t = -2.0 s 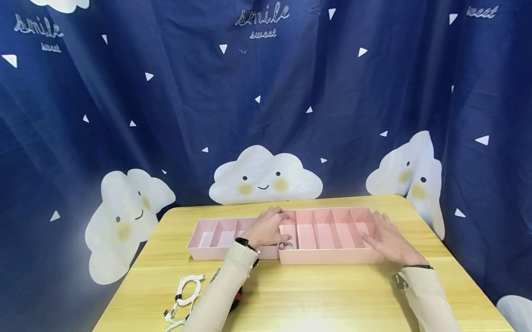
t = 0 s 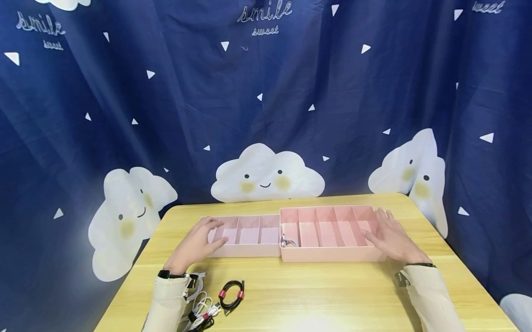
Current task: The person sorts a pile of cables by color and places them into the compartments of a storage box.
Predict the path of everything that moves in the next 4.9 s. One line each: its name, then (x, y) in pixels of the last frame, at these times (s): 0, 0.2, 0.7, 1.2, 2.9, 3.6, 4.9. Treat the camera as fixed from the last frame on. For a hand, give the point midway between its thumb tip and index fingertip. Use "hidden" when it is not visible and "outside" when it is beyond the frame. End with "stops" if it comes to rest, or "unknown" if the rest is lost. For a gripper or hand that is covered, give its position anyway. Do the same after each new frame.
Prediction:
left hand: (223, 232) (218, 233) (204, 233) (192, 241) (191, 284) (192, 288) (191, 290)

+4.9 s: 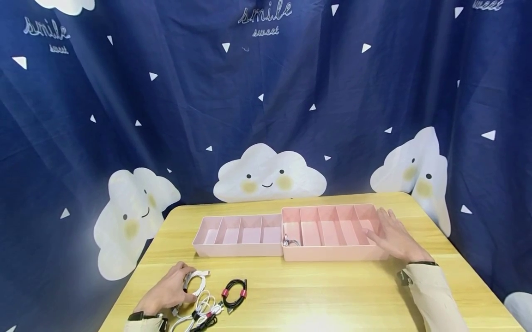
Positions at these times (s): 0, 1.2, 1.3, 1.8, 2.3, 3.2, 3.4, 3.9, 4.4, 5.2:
coiled white cable with black tie: (195, 283) (197, 279) (198, 278) (201, 273) (206, 264) (217, 251) (220, 248) (228, 240) (239, 234) (249, 229)
left hand: (194, 288) (195, 283) (196, 281) (199, 275) (209, 265) (216, 256) (218, 252) (226, 242) (237, 234) (248, 232)

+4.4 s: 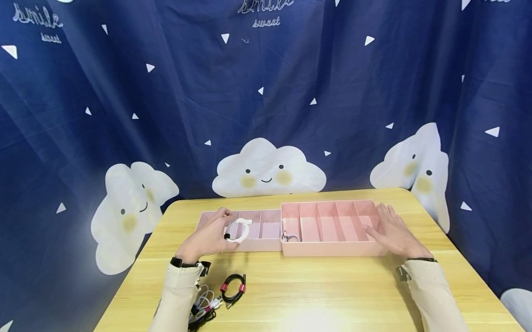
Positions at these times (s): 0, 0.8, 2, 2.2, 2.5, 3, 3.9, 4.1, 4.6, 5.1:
coiled white cable with black tie: (238, 231) (248, 225) (266, 218) (270, 218) (274, 217) (283, 216) (293, 216) (296, 217) (302, 219) (305, 221)
left hand: (237, 230) (247, 228) (265, 220) (268, 219) (273, 218) (281, 218) (291, 219) (293, 221) (298, 226) (302, 225)

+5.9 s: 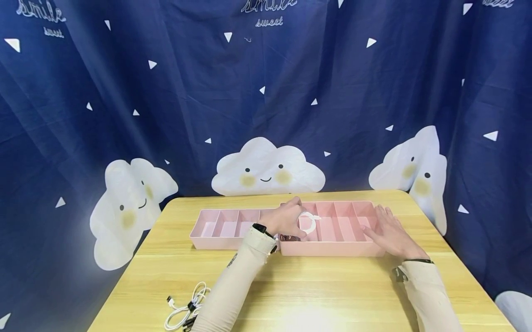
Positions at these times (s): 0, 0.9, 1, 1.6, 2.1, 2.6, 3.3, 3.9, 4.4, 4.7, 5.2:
left hand: (306, 232) (304, 235) (304, 235) (304, 237) (303, 236) (302, 236) (300, 237) (303, 234) (301, 235) (299, 231) (287, 224)

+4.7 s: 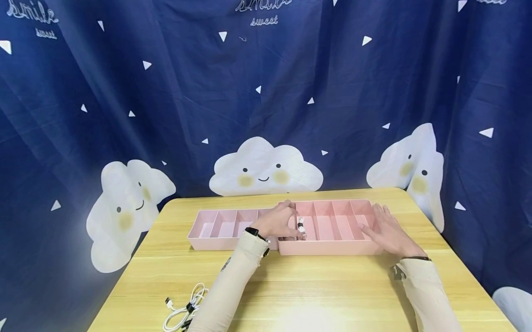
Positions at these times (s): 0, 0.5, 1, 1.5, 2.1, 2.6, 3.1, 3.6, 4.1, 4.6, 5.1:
left hand: (297, 230) (284, 224) (256, 234) (233, 244) (229, 261) (230, 275) (228, 288) (228, 292) (228, 290) (228, 289) (227, 285)

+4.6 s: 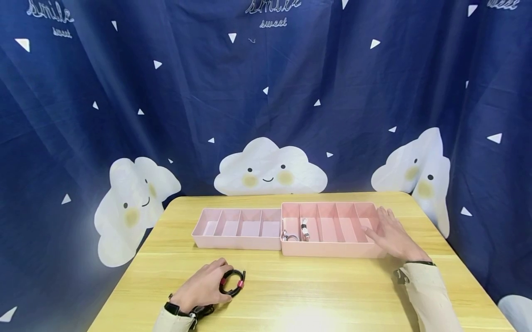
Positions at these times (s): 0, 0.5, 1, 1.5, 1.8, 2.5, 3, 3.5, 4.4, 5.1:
coiled black cable with red ties: (232, 282) (230, 279) (230, 277) (232, 273) (232, 271) (232, 269) (234, 266) (235, 262) (237, 254) (240, 249)
left hand: (231, 288) (230, 283) (230, 280) (230, 276) (231, 274) (232, 272) (232, 268) (232, 264) (237, 257) (239, 251)

